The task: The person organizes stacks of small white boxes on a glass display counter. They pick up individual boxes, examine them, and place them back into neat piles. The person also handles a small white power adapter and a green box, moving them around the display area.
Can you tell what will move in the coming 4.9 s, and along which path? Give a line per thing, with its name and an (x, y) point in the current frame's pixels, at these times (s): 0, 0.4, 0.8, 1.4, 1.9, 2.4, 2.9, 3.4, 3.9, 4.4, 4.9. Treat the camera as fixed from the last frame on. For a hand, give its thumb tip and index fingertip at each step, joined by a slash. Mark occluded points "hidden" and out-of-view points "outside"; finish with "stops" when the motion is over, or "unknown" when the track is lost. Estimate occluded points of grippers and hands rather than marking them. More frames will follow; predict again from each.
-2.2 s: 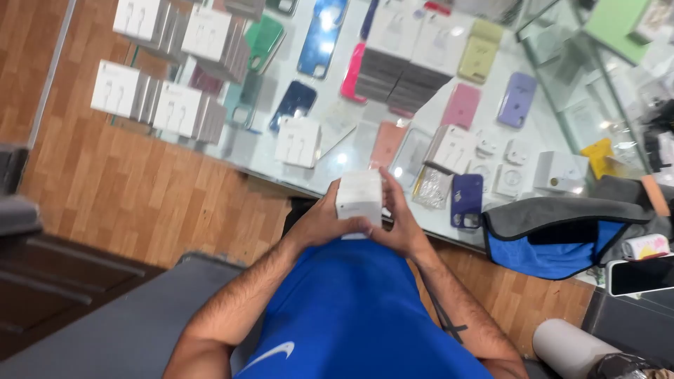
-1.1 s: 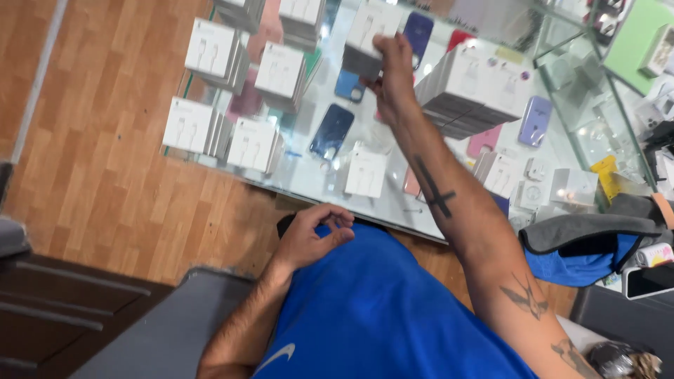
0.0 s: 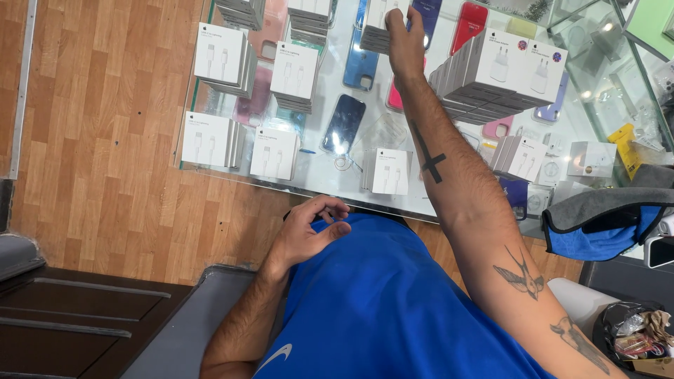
stack of white cable boxes: (381, 23) (377, 29) (374, 27) (375, 33) (383, 13) (395, 21) stops
stack of white cable boxes: (388, 171) (388, 171) (388, 171) (388, 171) (388, 171) (388, 171) (391, 168) (373, 88) stops
left hand: (350, 228)/(347, 213) (344, 235)/(342, 218) (341, 236)/(338, 219) (331, 237)/(330, 220) (331, 244)/(329, 227) (367, 191)/(347, 168) (392, 173)/(368, 157) (370, 89)/(352, 79) (362, 87)/(343, 75) (471, 191)/(462, 161) (521, 174)/(501, 155)
right hand: (392, 17)/(394, 11) (393, 21)/(390, 26) outside (364, 16)/(382, 3) outside (428, 134)/(430, 110) (408, 178)/(405, 161) (391, 94)/(388, 91) (402, 105)/(403, 97) (563, 176)/(564, 170) (524, 171)/(529, 159)

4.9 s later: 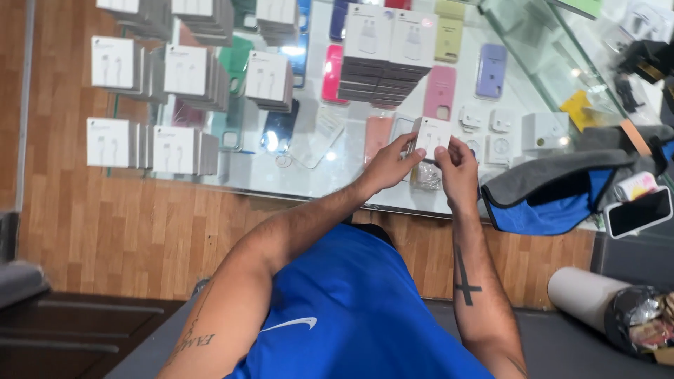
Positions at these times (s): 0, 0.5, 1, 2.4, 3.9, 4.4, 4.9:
short stack of white cable boxes: (432, 138) (320, 175) (290, 176) (266, 151) (270, 156) stops
left hand: (426, 149)/(415, 134) (310, 188)/(300, 175) (274, 191)/(269, 176) (271, 171)/(246, 144) (265, 196)/(253, 168) (309, 240)/(316, 235) (310, 251)/(314, 250)
right hand: (437, 147)/(446, 136) (330, 183)/(337, 169) (301, 185)/(305, 169) (277, 159)/(287, 142) (297, 165)/(303, 152) (320, 171)/(317, 167) (313, 175)/(305, 181)

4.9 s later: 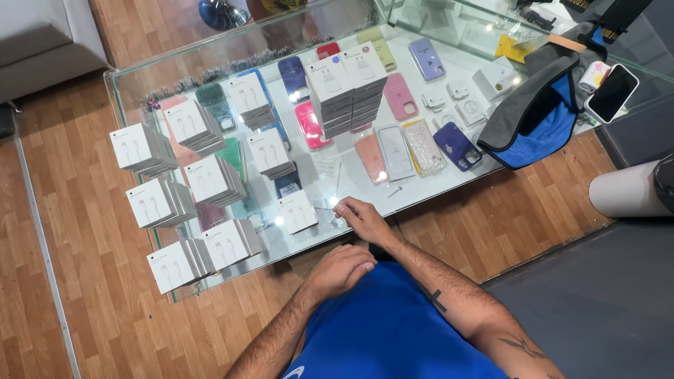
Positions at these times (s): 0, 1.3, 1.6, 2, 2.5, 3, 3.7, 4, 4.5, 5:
single white cable box: hidden hidden hidden hidden hidden (296, 211) (316, 203) (370, 188) (492, 22) outside
left hand: (374, 265)/(376, 264) (500, 230)/(482, 248) (497, 233)/(486, 243) (495, 238)/(486, 246) (463, 242)/(444, 258) (315, 230)/(286, 227) (331, 217)/(286, 200) (378, 211)/(339, 177) (420, 170)/(403, 158) (403, 176)/(397, 182)

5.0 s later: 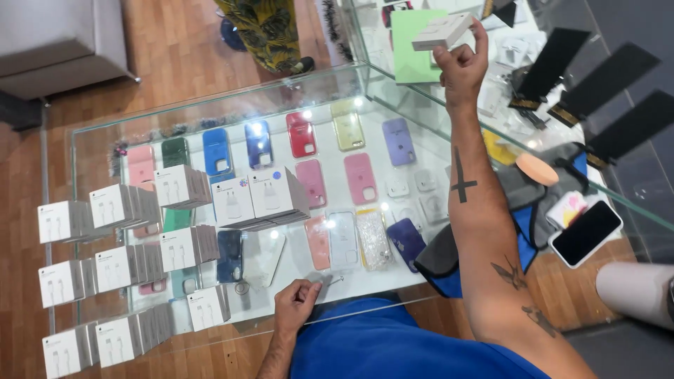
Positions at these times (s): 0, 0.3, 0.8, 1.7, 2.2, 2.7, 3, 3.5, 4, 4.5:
single white cable box: (442, 32) (437, 20) (427, 21) (409, 29) (410, 30) (410, 30) (410, 30) hidden hidden hidden
left hand: (319, 287)/(313, 290) (319, 284)/(312, 289) (317, 283)/(310, 286) (315, 282)/(310, 286) (313, 280)/(310, 287) (314, 277)/(312, 284) (316, 277)/(314, 285) (308, 302)/(307, 304) (280, 335)/(278, 334) (278, 344)/(276, 341)
right hand: (438, 50)/(471, 21) (432, 34)/(465, 9) (425, 34)/(453, 13) (411, 49)/(437, 29) (417, 52)/(444, 28) (374, 184)/(372, 189) (319, 308)/(316, 303) (319, 286)/(317, 277) (319, 272)/(324, 274) (318, 274)/(323, 277)

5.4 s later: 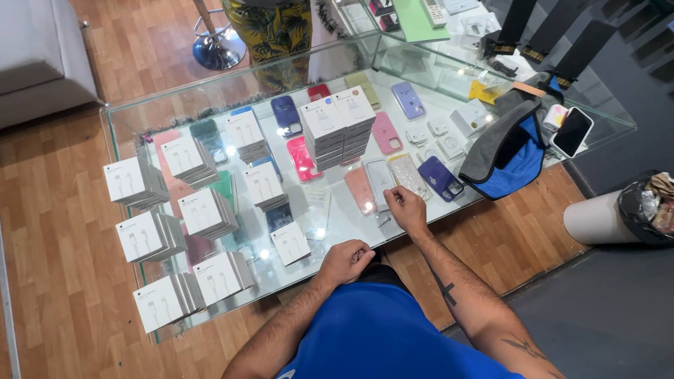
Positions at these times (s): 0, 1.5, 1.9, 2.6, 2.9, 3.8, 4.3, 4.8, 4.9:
white power adapter box: (353, 106) (353, 106) (353, 106) (399, 97) (394, 177) (401, 184) (417, 111) (414, 104) (413, 105)
left hand: (372, 255)/(368, 255) (314, 246)/(276, 229) (312, 255)/(280, 243) (391, 207)/(387, 212) (398, 175)/(390, 172) (396, 171)/(388, 170) (408, 188)/(397, 179) (408, 183)/(405, 181) (409, 182)/(406, 180)
right hand: (387, 194)/(390, 198) (390, 183)/(393, 179) (365, 123)/(370, 78) (406, 115)/(413, 76) (405, 192)/(405, 159) (419, 165)/(415, 168) (441, 108)/(437, 110) (434, 103)/(432, 108) (433, 105)/(431, 109)

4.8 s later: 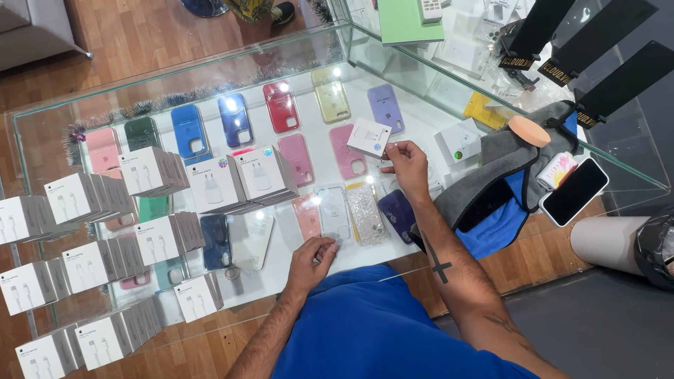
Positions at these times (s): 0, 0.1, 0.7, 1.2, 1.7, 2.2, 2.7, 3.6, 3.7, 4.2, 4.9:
white power adapter box: (370, 138) (369, 139) (367, 139) (366, 142) (364, 143) (363, 142) (371, 134) (383, 81) stops
right hand: (388, 147)/(387, 150) (387, 148)/(386, 151) (387, 150)/(393, 142) (382, 156)/(386, 151) (379, 160)/(380, 159) (376, 161)/(381, 159) (386, 146)/(391, 138) (394, 97)/(404, 85) stops

